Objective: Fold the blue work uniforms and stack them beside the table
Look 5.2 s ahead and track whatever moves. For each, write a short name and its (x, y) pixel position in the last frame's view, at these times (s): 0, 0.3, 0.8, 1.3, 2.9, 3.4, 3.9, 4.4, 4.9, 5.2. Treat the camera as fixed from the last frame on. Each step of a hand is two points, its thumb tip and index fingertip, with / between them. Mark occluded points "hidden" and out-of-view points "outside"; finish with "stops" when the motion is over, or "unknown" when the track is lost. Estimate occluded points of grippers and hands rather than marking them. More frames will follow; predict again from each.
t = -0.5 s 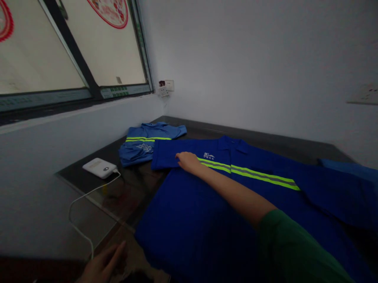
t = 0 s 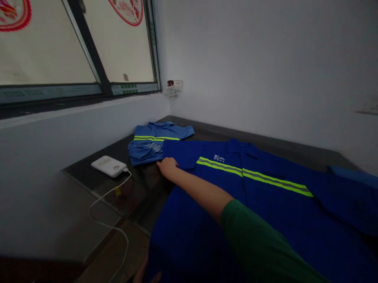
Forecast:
dark blue work shirt with reflective stripes: (245, 212) (249, 214) (270, 227) (284, 236) (288, 257) (295, 254) (302, 251) (266, 209) (261, 194) (260, 200)
right hand: (159, 166)/(156, 165) (169, 157)/(165, 157) (238, 148)/(233, 139) (268, 160)/(267, 151) (264, 248)/(257, 237) (263, 249)/(255, 240) (270, 264)/(257, 250) (278, 183)/(273, 180) (271, 172)/(268, 168) (272, 174)/(267, 165)

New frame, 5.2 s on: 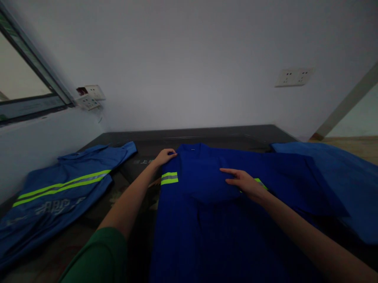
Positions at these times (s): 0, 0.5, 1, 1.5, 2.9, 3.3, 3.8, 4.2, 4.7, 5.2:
dark blue work shirt with reflective stripes: (221, 216) (220, 219) (223, 219) (227, 224) (225, 241) (228, 244) (228, 244) (228, 243) (229, 242) (232, 250)
left hand: (178, 155)/(177, 156) (180, 155)/(179, 155) (174, 152)/(175, 151) (179, 154)/(183, 151) (192, 207)/(194, 204) (195, 206)/(197, 206) (195, 208)/(194, 204) (188, 205)/(193, 204) (191, 213)/(195, 198) (196, 214)/(197, 194)
right hand: (224, 182)/(218, 170) (230, 187)/(225, 171) (228, 194)/(224, 176) (212, 213)/(200, 204) (200, 206)/(191, 200) (206, 214)/(197, 205) (210, 215)/(203, 212) (194, 204)/(191, 200) (196, 214)/(191, 209) (206, 237)/(198, 220)

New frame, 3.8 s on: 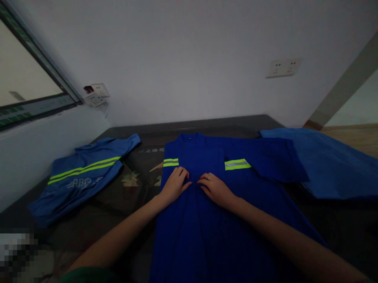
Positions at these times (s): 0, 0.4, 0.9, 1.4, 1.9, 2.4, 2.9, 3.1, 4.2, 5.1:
dark blue work shirt with reflective stripes: (214, 203) (215, 203) (215, 202) (217, 207) (219, 213) (217, 201) (217, 201) (217, 201) (217, 201) (222, 208)
left hand: (190, 181)/(189, 179) (184, 179)/(188, 179) (187, 185)/(191, 175) (191, 186)/(193, 172) (192, 186)/(193, 172) (192, 158)/(187, 150) (188, 145)/(179, 140) (188, 145)/(178, 140) (194, 150)/(190, 144) (277, 170)/(268, 157)
right hand: (202, 185)/(196, 183) (190, 179)/(187, 176) (191, 184)/(187, 182) (198, 200)/(192, 189) (191, 253)/(186, 217) (192, 252)/(186, 217) (194, 251)/(185, 216) (193, 251)/(185, 216) (187, 225)/(183, 200) outside

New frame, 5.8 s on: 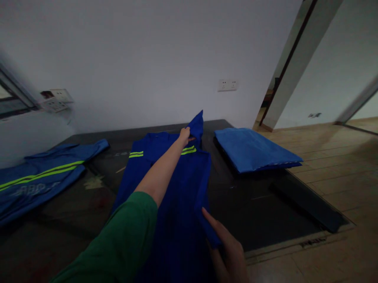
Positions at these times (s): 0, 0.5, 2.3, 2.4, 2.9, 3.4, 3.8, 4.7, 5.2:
dark blue work shirt with reflective stripes: (168, 193) (154, 208) (143, 185) (152, 185) (150, 173) (146, 178) (147, 181) (145, 187) (141, 186)
right hand: (213, 242)/(203, 212) (171, 272)/(147, 256) (159, 210)/(149, 216) (162, 177)/(156, 182) (175, 135)/(177, 132) (165, 141)/(163, 141) (160, 163)/(158, 165) (161, 160)/(156, 160) (156, 153)/(155, 154)

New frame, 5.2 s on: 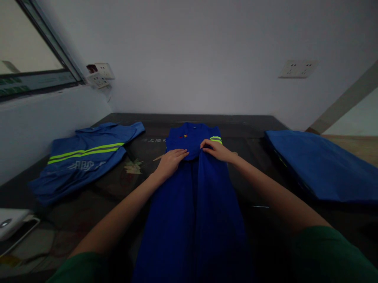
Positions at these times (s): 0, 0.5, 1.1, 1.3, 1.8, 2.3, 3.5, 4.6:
dark blue work shirt with reflective stripes: (193, 190) (192, 191) (192, 188) (193, 185) (194, 184) (192, 179) (192, 189) (190, 190)
left hand: (180, 160)/(190, 155) (190, 171)/(195, 165) (201, 179)/(203, 166) (196, 180)/(201, 167) (237, 208)/(242, 192) (240, 217)/(246, 199) (195, 179)/(203, 170) (169, 149)/(166, 142)
right hand: (202, 150)/(201, 150) (195, 152)/(192, 153) (199, 154)/(199, 147) (207, 149)/(207, 143) (208, 151)/(212, 145) (206, 138)/(211, 132) (195, 158)/(191, 155) (200, 172)/(195, 163)

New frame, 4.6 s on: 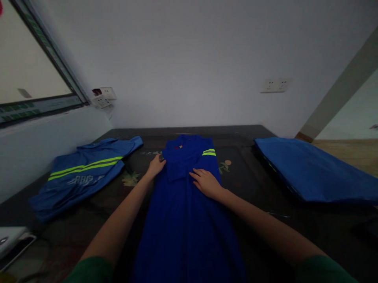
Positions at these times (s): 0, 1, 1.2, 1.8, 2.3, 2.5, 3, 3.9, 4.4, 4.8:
left hand: (166, 161)/(163, 154) (188, 162)/(192, 159) (193, 168)/(198, 163) (198, 165)/(201, 159) (218, 169)/(217, 159) (220, 169)/(218, 160) (221, 166)/(218, 158) (222, 162)/(219, 154) (208, 177)/(206, 166) (202, 181)/(196, 168)
right hand: (194, 181)/(190, 173) (188, 187)/(185, 176) (195, 185)/(192, 174) (209, 239)/(201, 211) (221, 254)/(210, 222) (222, 251)/(213, 217) (214, 254)/(205, 220) outside/(215, 266) outside outside

